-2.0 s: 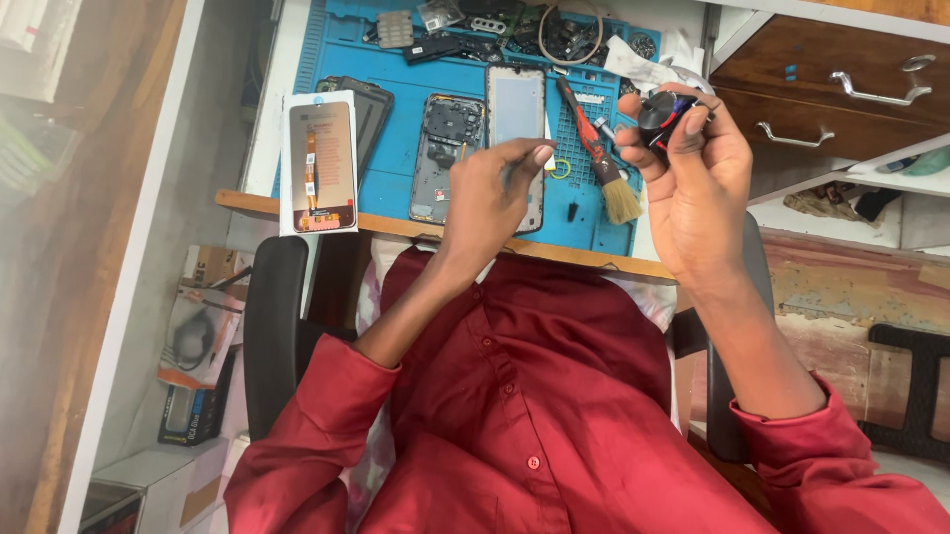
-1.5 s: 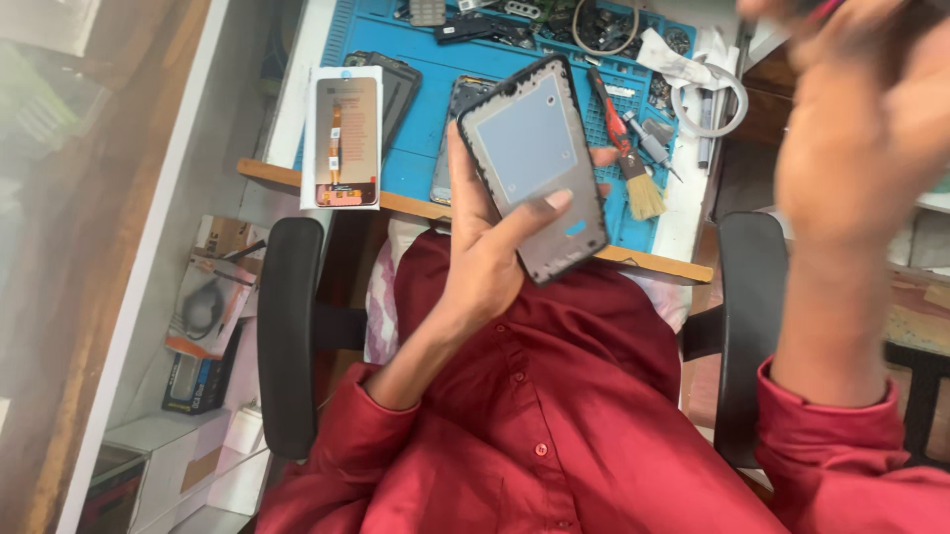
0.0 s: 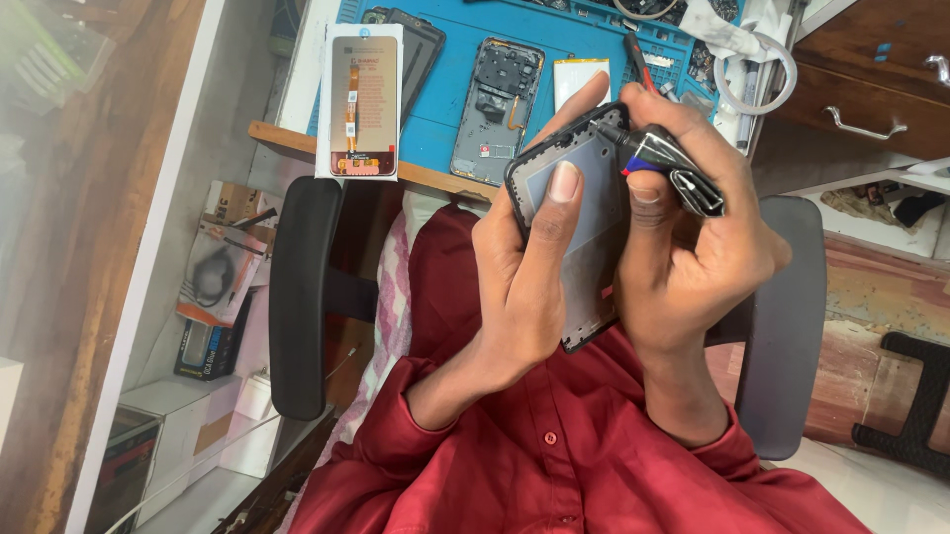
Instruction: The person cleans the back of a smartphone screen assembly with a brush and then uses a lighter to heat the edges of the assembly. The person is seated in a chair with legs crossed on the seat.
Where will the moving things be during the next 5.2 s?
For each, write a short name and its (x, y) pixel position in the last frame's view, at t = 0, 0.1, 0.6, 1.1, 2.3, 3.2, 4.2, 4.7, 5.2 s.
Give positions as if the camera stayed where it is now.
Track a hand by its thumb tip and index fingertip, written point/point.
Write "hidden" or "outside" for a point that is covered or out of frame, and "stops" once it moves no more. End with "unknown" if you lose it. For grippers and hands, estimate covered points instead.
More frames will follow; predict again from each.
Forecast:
black phone mid-frame with grey metal plate: (585, 225) (584, 225) (582, 226) (580, 227) (579, 228) (577, 227) (576, 227) (567, 194) (628, 238)
black glue tube with blue band: (668, 163) (665, 163) (648, 179) (642, 183) (661, 165) (659, 168) (657, 174) (702, 185) (809, 161)
left hand: (562, 177)/(587, 109) (565, 180)/(585, 112) (559, 183)/(578, 117) (561, 185)/(576, 118) (556, 187)/(574, 122) (551, 190)/(570, 125) (549, 192)/(563, 127) (532, 190)/(504, 109) (437, 100)/(585, 110)
right hand: (636, 162)/(662, 116) (632, 163)/(657, 117) (613, 167)/(647, 114) (605, 169)/(645, 118) (628, 157)/(656, 116) (622, 158)/(652, 123) (615, 157)/(644, 127) (730, 201)/(701, 156) (792, 188)/(804, 118)

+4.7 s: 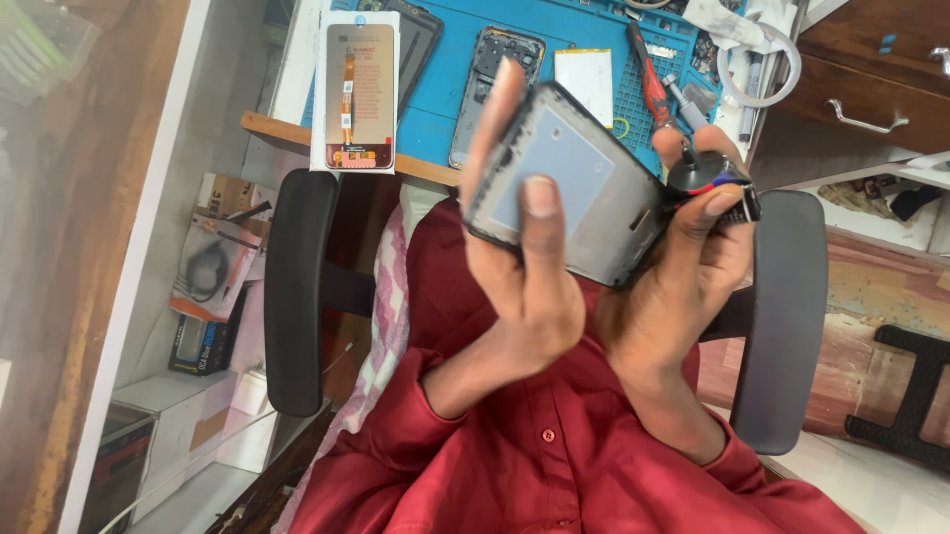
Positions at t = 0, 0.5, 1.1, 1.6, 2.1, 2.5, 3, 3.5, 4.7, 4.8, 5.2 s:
black phone mid-frame with grey metal plate: (572, 190) (633, 236) (645, 219) (631, 171) stops
black glue tube with blue band: (710, 181) (821, 157) (901, 162) (599, 240) (589, 244) (592, 244) (593, 240) (598, 232) (605, 228) stops
left hand: (537, 186)/(508, 101) (439, 92)/(590, 103) (568, 164)/(677, 181) (553, 137)/(599, 172) (558, 136)/(596, 175) (557, 136)/(602, 168) (554, 140)/(595, 174) (557, 134)/(591, 178) (554, 136)/(599, 164) (551, 139)/(605, 162) (554, 130)/(602, 168)
right hand: (738, 198)/(708, 151) (805, 185)/(816, 112) (841, 171)/(875, 99) (561, 240)/(596, 171) (555, 225)/(584, 182) (556, 225)/(586, 182) (550, 228)/(585, 177) (563, 225)/(594, 178) (566, 221)/(597, 167) (580, 212)/(615, 164) (570, 215)/(608, 160)

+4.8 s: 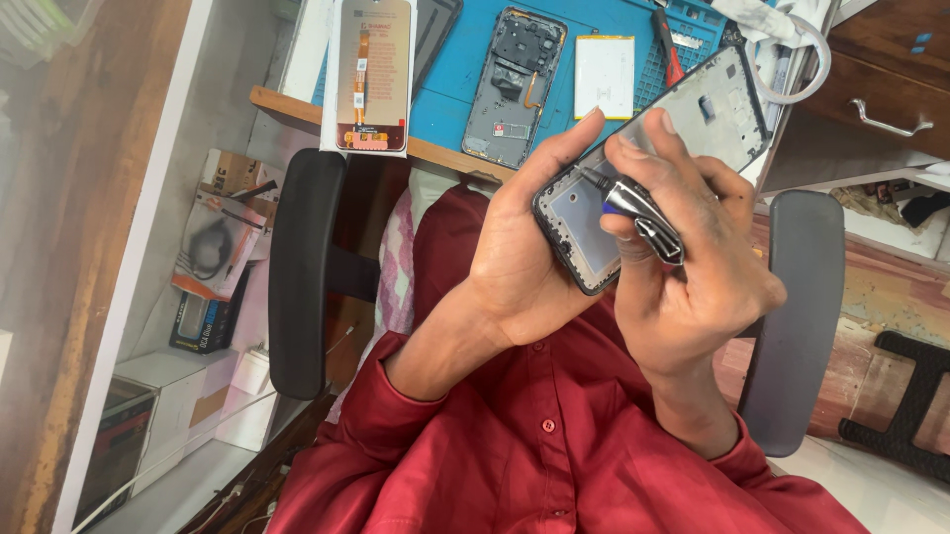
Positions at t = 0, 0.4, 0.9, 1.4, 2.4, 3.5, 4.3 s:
black glue tube with blue band: (640, 215) (636, 220) (643, 212) (642, 217) (662, 202) (674, 203) (694, 187)
left hand: (574, 128)/(631, 153) (578, 118)/(627, 159) (574, 121)/(638, 152) (575, 121)/(641, 143) (579, 125)/(642, 150) (581, 125)/(653, 146) (576, 129)/(653, 144)
right hand: (604, 205)/(642, 155) (593, 208)/(637, 151) (603, 200)/(646, 149) (601, 198)/(645, 147) (616, 192)/(657, 140) (627, 191)/(666, 136) (649, 182)/(684, 128)

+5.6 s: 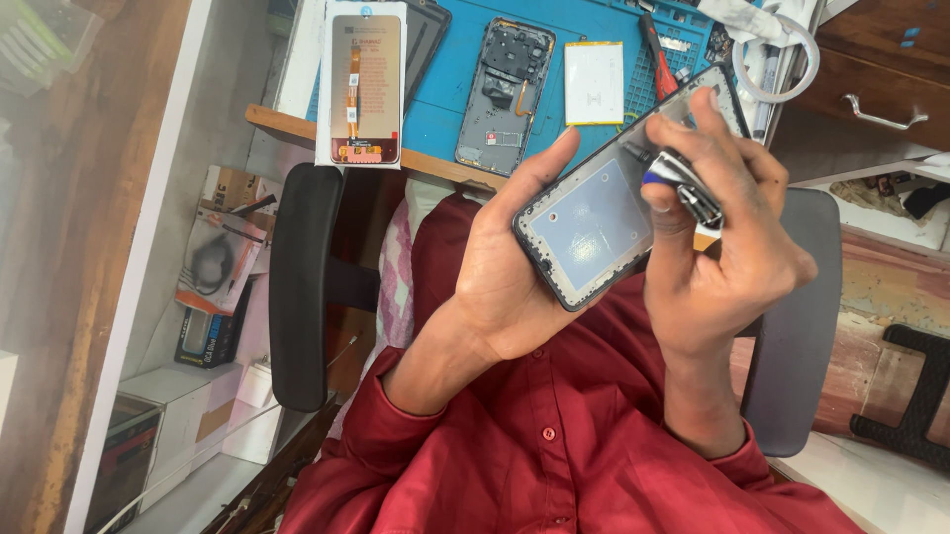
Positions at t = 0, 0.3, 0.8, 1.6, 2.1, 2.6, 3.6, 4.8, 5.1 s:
black glue tube with blue band: (681, 184) (682, 181) (675, 185) (689, 178) (695, 173) (690, 179) (700, 170) (715, 162) (718, 160)
right hand: (642, 182)/(673, 127) (639, 177)/(676, 124) (638, 179)/(671, 124) (648, 174)/(683, 124) (657, 169)/(693, 119) (649, 179)/(687, 124) (662, 169)/(696, 116) (679, 162)/(715, 105) (682, 160)/(718, 104)

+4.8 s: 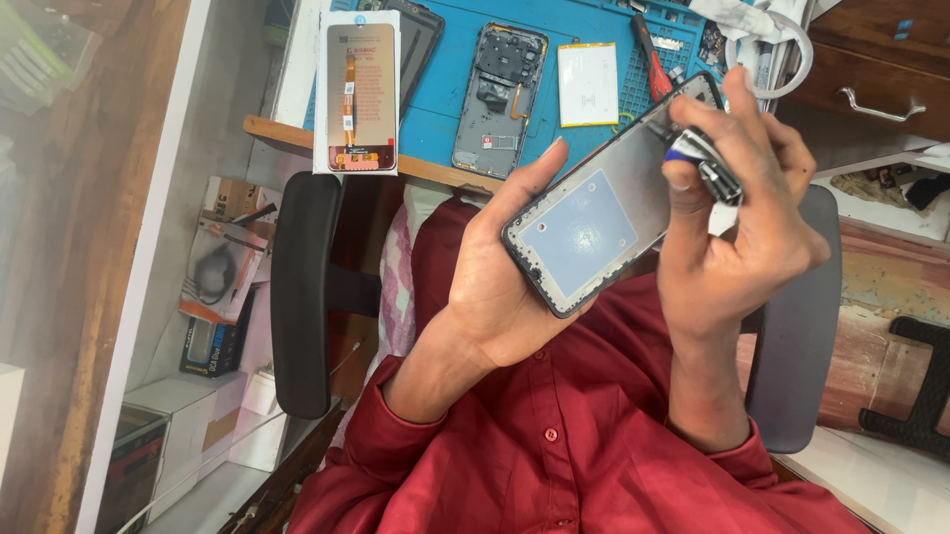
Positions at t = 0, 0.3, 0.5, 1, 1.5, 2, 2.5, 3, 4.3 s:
black glue tube with blue band: (701, 162) (703, 159) (701, 161) (718, 148) (726, 145) (724, 146) (731, 145) (732, 144) (738, 137)
right hand: (664, 163)/(699, 106) (668, 160)/(703, 104) (664, 165)/(699, 109) (684, 151)/(713, 100) (689, 152)/(725, 97) (686, 150)/(724, 95) (696, 142)/(728, 92) (701, 144)/(730, 95) (705, 142)/(737, 89)

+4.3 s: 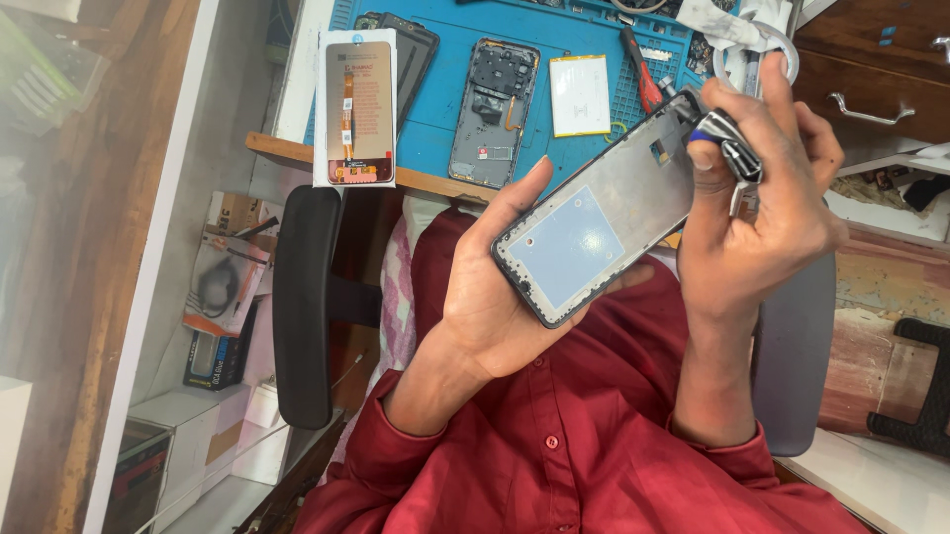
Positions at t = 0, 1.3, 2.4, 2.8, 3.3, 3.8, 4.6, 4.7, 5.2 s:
black phone mid-frame with grey metal plate: (613, 206) (609, 212) (610, 215) (613, 215) (613, 215) (608, 209) (599, 249) (603, 255) (607, 263)
black glue tube with blue band: (726, 142) (735, 138) (738, 142) (748, 142) (746, 142) (758, 150) (693, 203) (674, 204) (642, 208)
left hand: (528, 167)/(623, 167) (528, 171)/(627, 171) (531, 171)/(628, 170) (532, 173)/(629, 171) (534, 173)/(627, 172) (536, 178)/(622, 161) (521, 177)/(593, 116) (529, 184)/(608, 129) (537, 191)/(606, 142)
right hand: (693, 148)/(725, 96) (702, 141)/(737, 88) (704, 146)/(736, 94) (718, 145)/(747, 95) (714, 142)/(746, 95) (720, 145)/(751, 101) (668, 204)/(686, 147) (641, 201)/(667, 151) (598, 207)/(637, 154)

